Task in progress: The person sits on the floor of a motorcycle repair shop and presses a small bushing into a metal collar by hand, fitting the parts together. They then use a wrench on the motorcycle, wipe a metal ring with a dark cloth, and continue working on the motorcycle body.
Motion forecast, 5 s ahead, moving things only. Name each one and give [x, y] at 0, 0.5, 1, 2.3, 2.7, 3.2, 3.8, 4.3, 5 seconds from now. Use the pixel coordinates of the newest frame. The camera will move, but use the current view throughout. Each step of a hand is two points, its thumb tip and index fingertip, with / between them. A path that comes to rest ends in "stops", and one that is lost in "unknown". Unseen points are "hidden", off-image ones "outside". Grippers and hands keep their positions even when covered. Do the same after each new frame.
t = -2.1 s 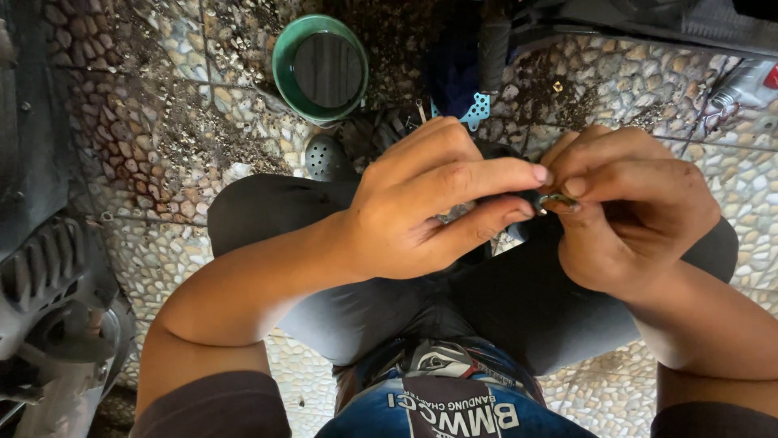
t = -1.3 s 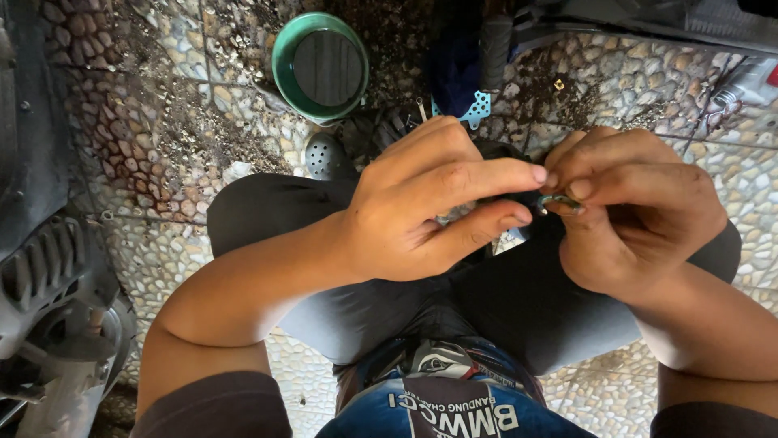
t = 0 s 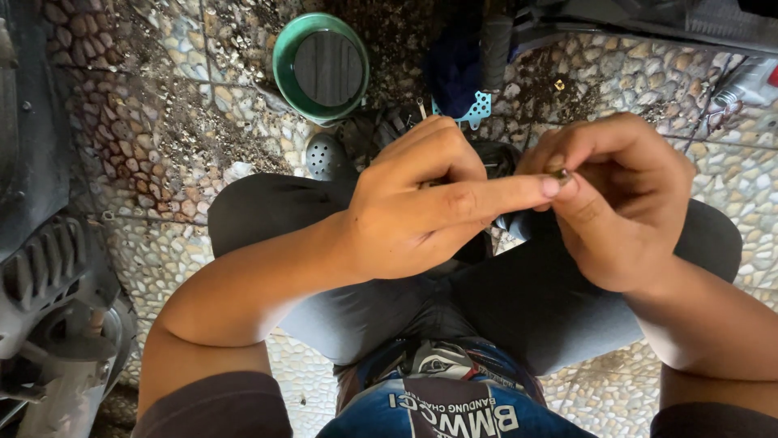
small metal collar with bushing: [562, 176] [550, 181] [540, 189] [537, 202] [559, 178] [529, 178] [518, 176] [536, 171] [536, 175]
left hand: [505, 195]/[543, 189] [517, 191]/[523, 176] [495, 180]/[511, 174] [530, 218]/[509, 193] [525, 195]/[525, 168] [511, 182]/[509, 161] [508, 185]/[503, 160] [524, 201]/[528, 137] [529, 207]/[536, 167]
right hand: [562, 183]/[569, 168] [559, 187]/[558, 169] [542, 192]/[553, 178] [550, 211]/[547, 198] [562, 180]/[578, 166] [532, 172]/[555, 155] [528, 165]/[545, 158] [550, 162]/[556, 137] [548, 169]/[529, 158]

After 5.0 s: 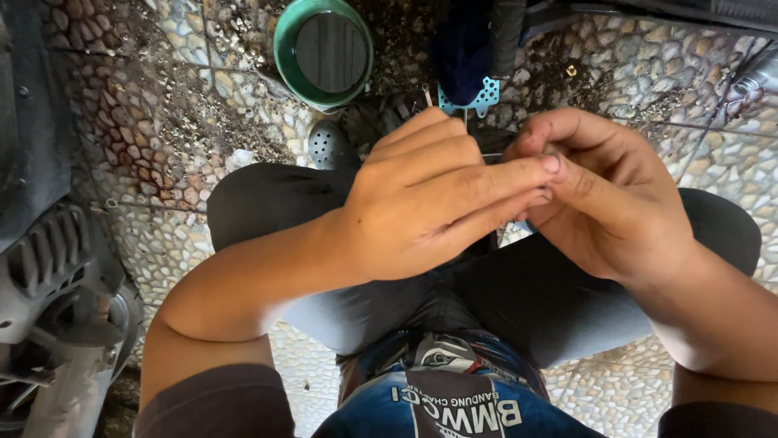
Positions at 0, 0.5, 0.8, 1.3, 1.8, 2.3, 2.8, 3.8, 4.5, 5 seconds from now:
small metal collar with bushing: [546, 171] [546, 174] [547, 169] [537, 179] [534, 183] [539, 185] [540, 186] hidden hidden hidden
left hand: [539, 206]/[548, 165] [541, 193]/[546, 149] [531, 181]/[541, 144] [525, 181]/[525, 152] [523, 191]/[516, 161] [533, 205]/[526, 174] [528, 206]/[525, 174] [491, 86]/[470, 84] [474, 68]/[468, 64] [458, 56]/[455, 49]
right hand: [558, 164]/[538, 153] [573, 163]/[561, 153] [566, 173]/[574, 143] [554, 184]/[584, 148] [555, 179]/[591, 153] [560, 172]/[591, 157] [557, 173]/[587, 158] [523, 71]/[522, 75] [497, 66]/[492, 72] [487, 76]/[488, 74]

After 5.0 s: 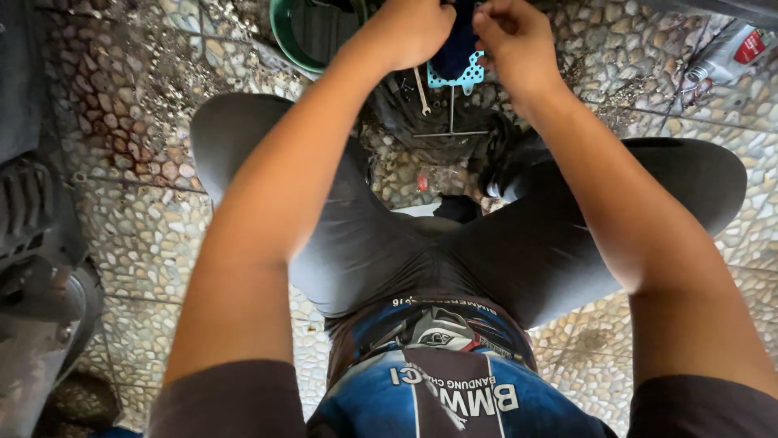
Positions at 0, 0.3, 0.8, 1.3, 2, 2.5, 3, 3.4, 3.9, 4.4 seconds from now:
left hand: [450, 9]/[446, 8] [431, 50]/[428, 43] [403, 86]/[393, 80] [394, 99]/[392, 96] outside outside outside unknown
right hand: [477, 15]/[477, 16] [468, 23]/[467, 17] [473, 8]/outside [467, 19]/[469, 8] [475, 1]/outside outside [442, 47]/[433, 39] [434, 109]/[433, 108] [406, 112]/[412, 110] [417, 118]/[422, 118]

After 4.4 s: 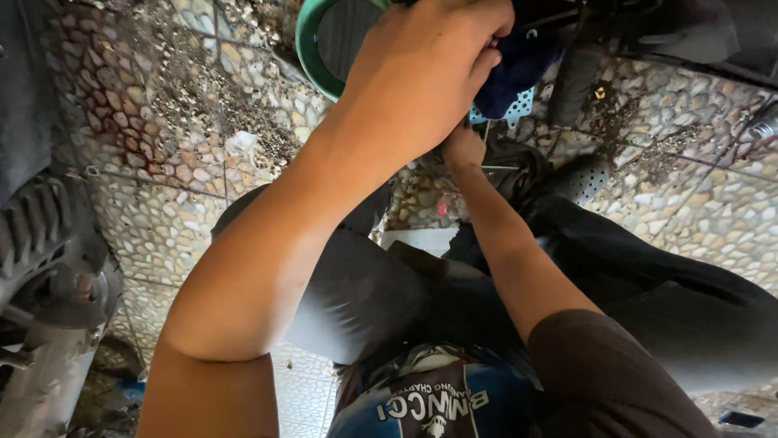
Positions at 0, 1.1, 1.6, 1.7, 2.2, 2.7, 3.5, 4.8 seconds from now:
small silver wrench: [460, 115] [460, 115] [460, 115] [463, 109] hidden hidden [610, 282] [669, 302]
right hand: [451, 131]/[456, 129] [456, 144]/[466, 124] [472, 133]/[477, 122] [461, 131]/[472, 119] [459, 122]/[474, 111] [524, 154]/[519, 142] [577, 165]/[577, 179] [580, 167]/[584, 178]

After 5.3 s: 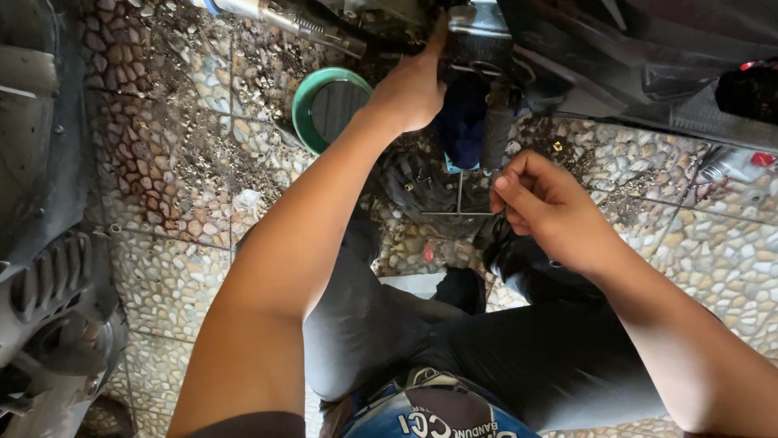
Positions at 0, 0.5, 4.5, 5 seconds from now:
left hand: [439, 86]/[437, 10] [471, 127]/[465, 119] unknown
right hand: [500, 184]/[506, 193] [510, 178]/[515, 167] [449, 194]/[469, 182] [507, 187]/[553, 181]

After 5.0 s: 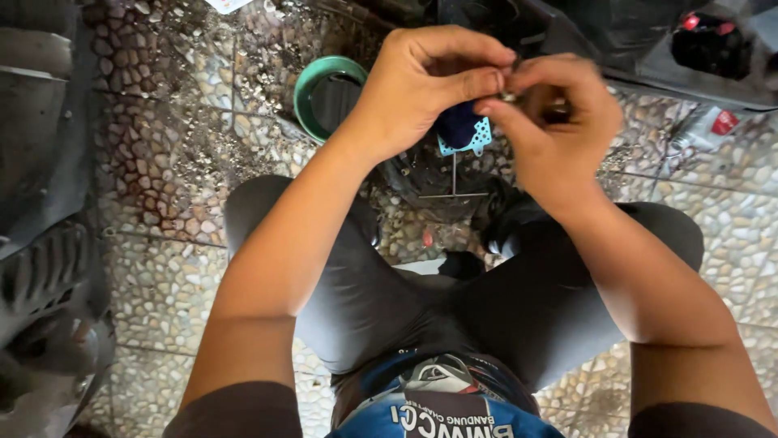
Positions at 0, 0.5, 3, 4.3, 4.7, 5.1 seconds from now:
brass-coloured bolt: [507, 96] [504, 74] hidden hidden hidden hidden
right hand: [485, 105]/[525, 88] [494, 81]/[550, 69] [413, 177]/[406, 168] [406, 183]/[412, 170] [410, 146]/[403, 134] [480, 110]/[474, 100]

